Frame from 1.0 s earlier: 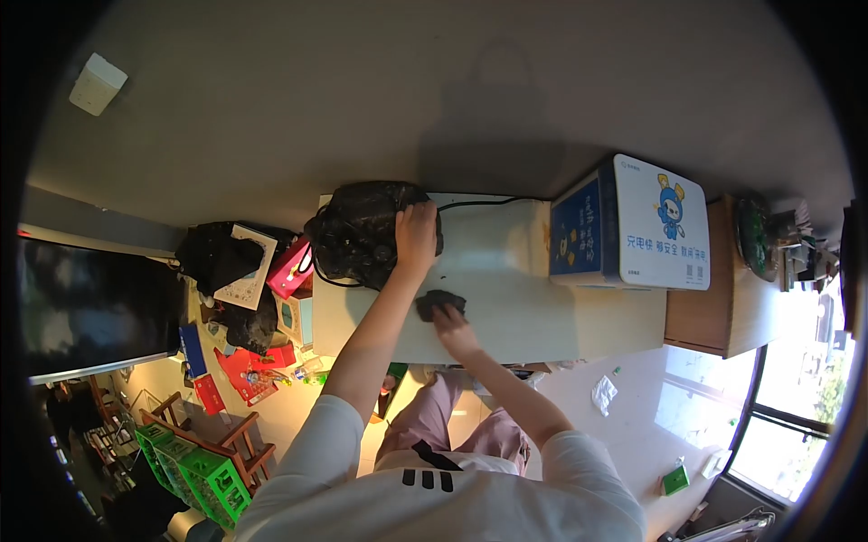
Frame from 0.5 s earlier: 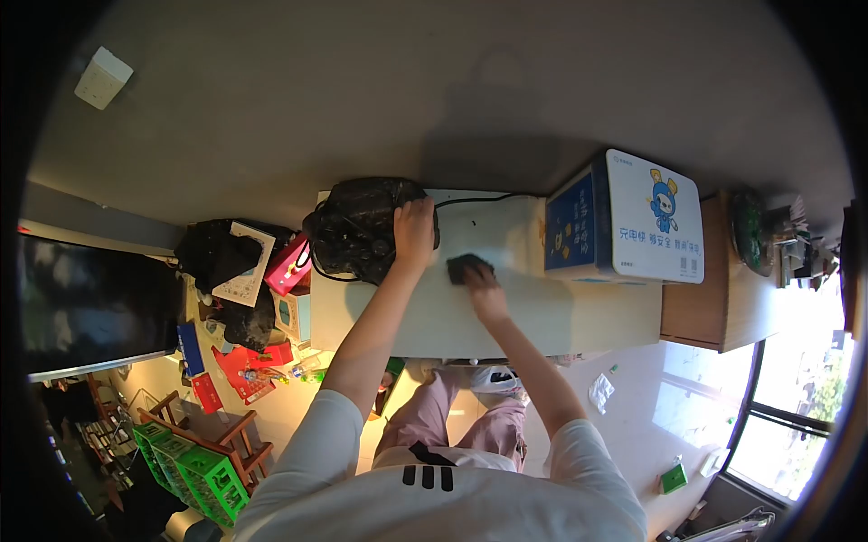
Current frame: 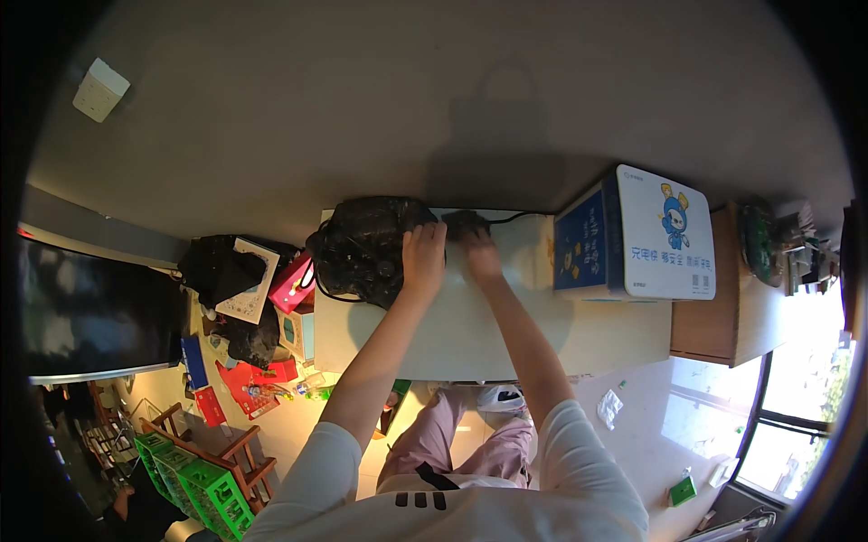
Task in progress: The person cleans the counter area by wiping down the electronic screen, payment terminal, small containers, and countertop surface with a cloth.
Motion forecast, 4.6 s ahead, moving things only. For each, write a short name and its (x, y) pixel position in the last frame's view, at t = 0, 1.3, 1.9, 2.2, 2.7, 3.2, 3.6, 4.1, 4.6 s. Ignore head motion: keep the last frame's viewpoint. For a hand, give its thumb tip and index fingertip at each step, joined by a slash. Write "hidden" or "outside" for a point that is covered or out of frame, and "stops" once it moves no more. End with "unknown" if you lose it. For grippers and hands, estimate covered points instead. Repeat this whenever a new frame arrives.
dark cleaning cloth: (465, 224) (510, 276) (510, 281) (507, 244) (448, 319) (599, 340) (482, 339) (595, 313) (632, 329)
left hand: (436, 243)/(440, 229) (439, 252)/(440, 250) (434, 244)/(437, 236) (434, 250)/(437, 239) (401, 373)/(392, 362) (423, 412)/(413, 401) (437, 423)/(429, 414) (460, 433)/(451, 425) (543, 388)/(537, 378)
right hand: (468, 245)/(464, 237) (511, 292)/(505, 281) (514, 292)/(507, 280) (513, 261)/(507, 249) (447, 339)/(444, 329) (592, 354)/(593, 343) (492, 358)/(486, 346) (583, 326)/(584, 316) (633, 338)/(633, 327)

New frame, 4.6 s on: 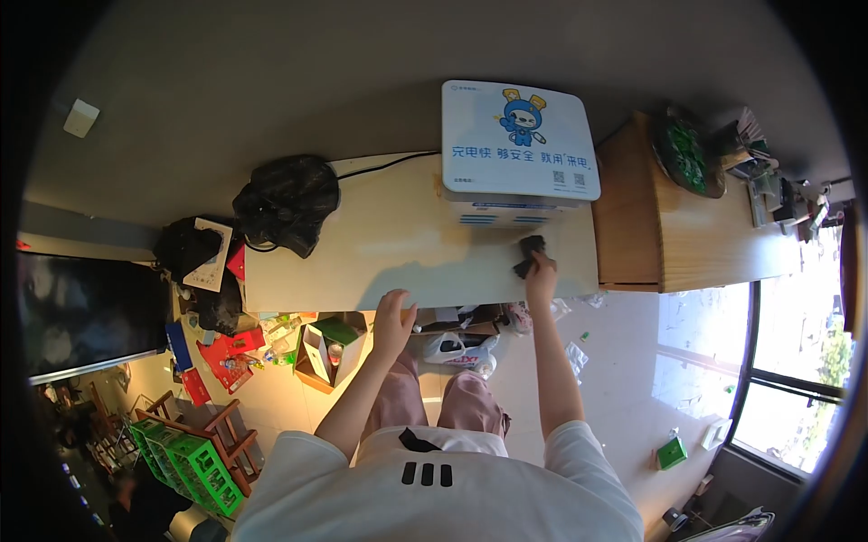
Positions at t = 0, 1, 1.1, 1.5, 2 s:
dark cleaning cloth: (530, 253) (545, 256) (488, 261) (589, 256) (567, 248)
left hand: (415, 307)/(407, 296) (463, 340)/(456, 331) (467, 342)/(461, 333) (474, 344)/(468, 335) (466, 345)/(461, 337)
right hand: (533, 263)/(532, 251) (539, 274)/(536, 263) (494, 277)/(489, 268) (582, 271)/(580, 258) (552, 265)/(550, 255)

